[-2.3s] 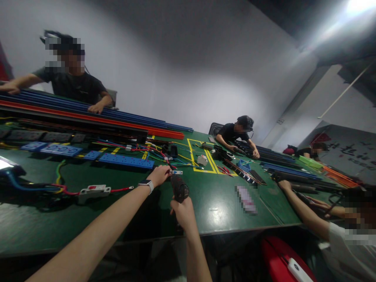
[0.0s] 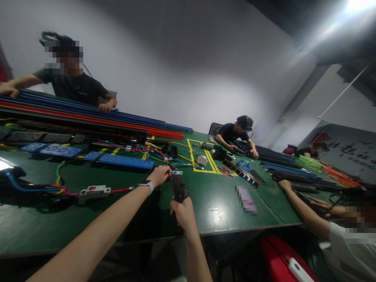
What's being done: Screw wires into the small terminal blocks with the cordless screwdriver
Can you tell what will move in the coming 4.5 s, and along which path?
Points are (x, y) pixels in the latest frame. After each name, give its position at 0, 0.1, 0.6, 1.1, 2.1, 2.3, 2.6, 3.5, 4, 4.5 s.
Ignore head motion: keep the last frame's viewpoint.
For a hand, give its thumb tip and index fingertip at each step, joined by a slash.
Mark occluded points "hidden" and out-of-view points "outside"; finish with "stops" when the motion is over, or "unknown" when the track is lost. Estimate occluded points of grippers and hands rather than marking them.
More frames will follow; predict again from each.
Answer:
black cordless screwdriver: (180, 191) (180, 191) (180, 191) (180, 191) (180, 191) (180, 191) (181, 192) (208, 185) (211, 183) (211, 183)
small white terminal block: (177, 172) (177, 172) (177, 172) (177, 173) (177, 172) (177, 172) (177, 172) (176, 172) (176, 173) (173, 166)
right hand: (176, 203)/(172, 202) (175, 204)/(172, 202) (175, 204)/(172, 203) (176, 203)/(172, 202) (175, 203)/(172, 202) (175, 203)/(172, 202) (174, 205)/(173, 201) (206, 190)/(208, 185) (219, 174)/(220, 171) (223, 172)/(222, 170)

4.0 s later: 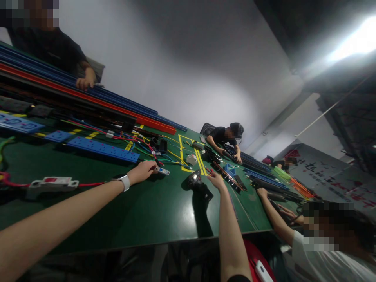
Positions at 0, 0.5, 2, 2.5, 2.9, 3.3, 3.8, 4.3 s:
black cordless screwdriver: (197, 186) (197, 186) (197, 186) (197, 186) (199, 186) (202, 185) (205, 185) hidden
small white terminal block: (163, 171) (161, 163) (163, 169) stops
short red wire: hidden (209, 172) (172, 172) (174, 175) stops
left hand: (157, 171)/(158, 170) (157, 165)/(158, 162) (157, 170)/(159, 168) (157, 171)/(159, 169) (157, 171)/(158, 170) stops
right hand: (208, 177)/(208, 174) (211, 175)/(210, 172) (172, 175)/(169, 174) (176, 175)/(176, 167) unknown

